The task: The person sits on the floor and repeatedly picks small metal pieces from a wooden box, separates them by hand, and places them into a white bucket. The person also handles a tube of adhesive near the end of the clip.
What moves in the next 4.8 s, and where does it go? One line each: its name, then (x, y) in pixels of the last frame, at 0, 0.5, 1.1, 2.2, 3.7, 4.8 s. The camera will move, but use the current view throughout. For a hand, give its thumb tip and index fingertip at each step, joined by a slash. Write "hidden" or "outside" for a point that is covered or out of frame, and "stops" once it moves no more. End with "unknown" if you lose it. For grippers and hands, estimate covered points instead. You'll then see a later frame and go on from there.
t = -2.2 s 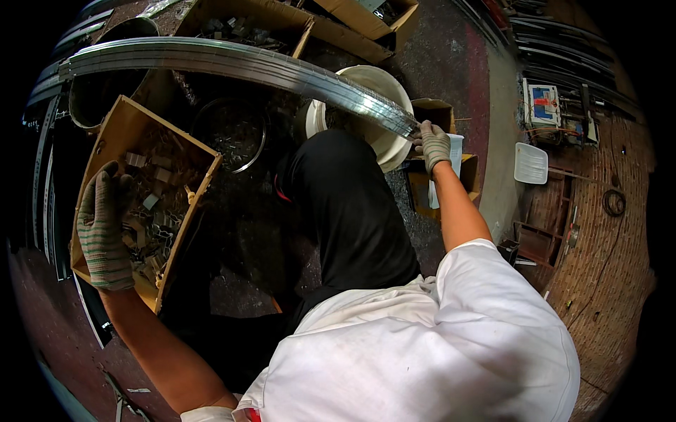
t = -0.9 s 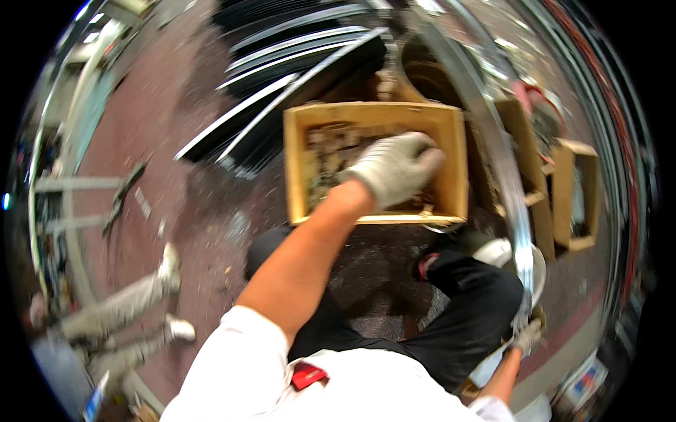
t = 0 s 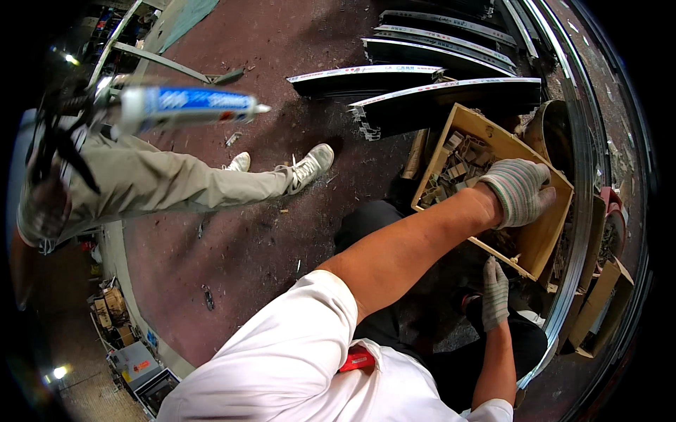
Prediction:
caulking gun with adhesive tube: (143, 108) (143, 108) (379, 74) (459, 140) (517, 419) (532, 319)
left hand: (551, 194)/(538, 184) (502, 106)/(532, 144) (462, 81)/(443, 89) (551, 213)/(549, 204) (437, 416)/(448, 415) (527, 352)/(529, 328)
right hand: (488, 259)/(480, 263) (486, 253)/(480, 257) (498, 270)/(494, 266) (554, 310)/(567, 280) (553, 406)/(558, 385) (449, 378)/(485, 370)

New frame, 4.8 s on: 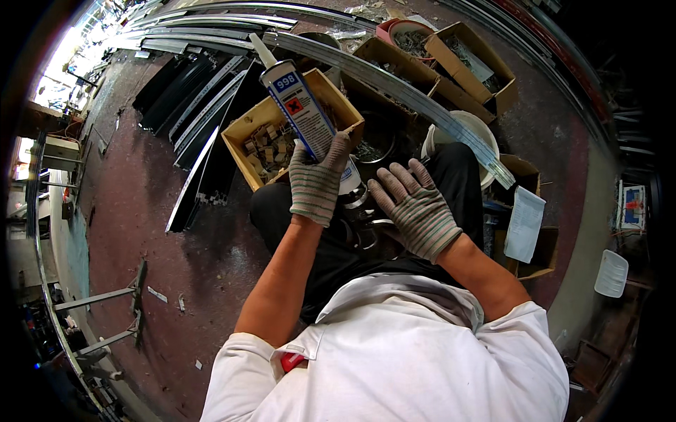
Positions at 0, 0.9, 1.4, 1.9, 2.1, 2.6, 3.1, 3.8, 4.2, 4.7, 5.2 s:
caulking gun with adhesive tube: (315, 132) (381, 159) (457, 150) (469, 136) (465, 130) (457, 114) (448, 107) (446, 104) (444, 103) stops
left hand: (345, 138)/(335, 135) (347, 117)/(366, 118) (424, 102)/(427, 101) (468, 100)/(455, 91) (460, 93)/(448, 84) (448, 78)/(439, 75) (436, 73)/(428, 71) (435, 70)/(426, 69) (432, 69)/(425, 70) stops
right hand: (386, 221)/(377, 182) (429, 224)/(431, 206) (501, 217)/(484, 224) (508, 207)/(496, 226) (505, 199)/(495, 218) (501, 185)/(489, 205) (489, 167)/(479, 185) (482, 161)/(477, 182) (480, 159)/(472, 177) stops

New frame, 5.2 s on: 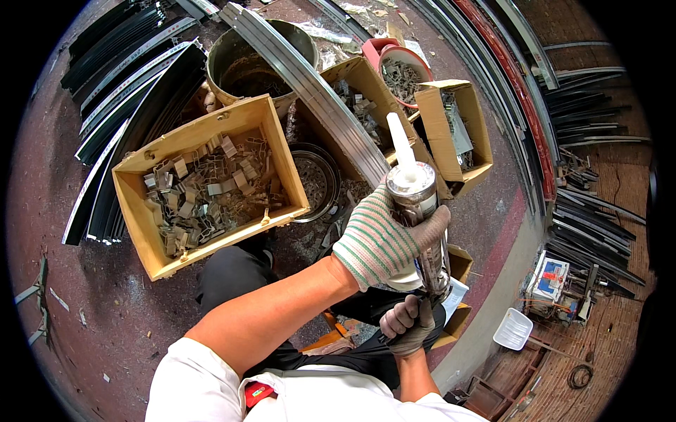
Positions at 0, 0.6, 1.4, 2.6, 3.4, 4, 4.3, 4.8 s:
caulking gun with adhesive tube: (427, 235) (426, 234) (416, 225) (413, 237) (414, 241) (414, 240) (415, 240) (406, 239)
left hand: (448, 215)/(431, 195) (447, 214)/(429, 191) (438, 191)/(421, 164) (434, 195)/(417, 179) (435, 203)/(421, 183) (435, 204)/(421, 182) (437, 205)/(421, 180) (424, 194)/(412, 172)
right hand: (431, 299)/(415, 316) (431, 299)/(414, 317) (426, 298)/(402, 286) (416, 302)/(400, 320) (417, 306)/(401, 328) (417, 306)/(402, 328) (417, 306)/(402, 327) (408, 299)/(392, 319)

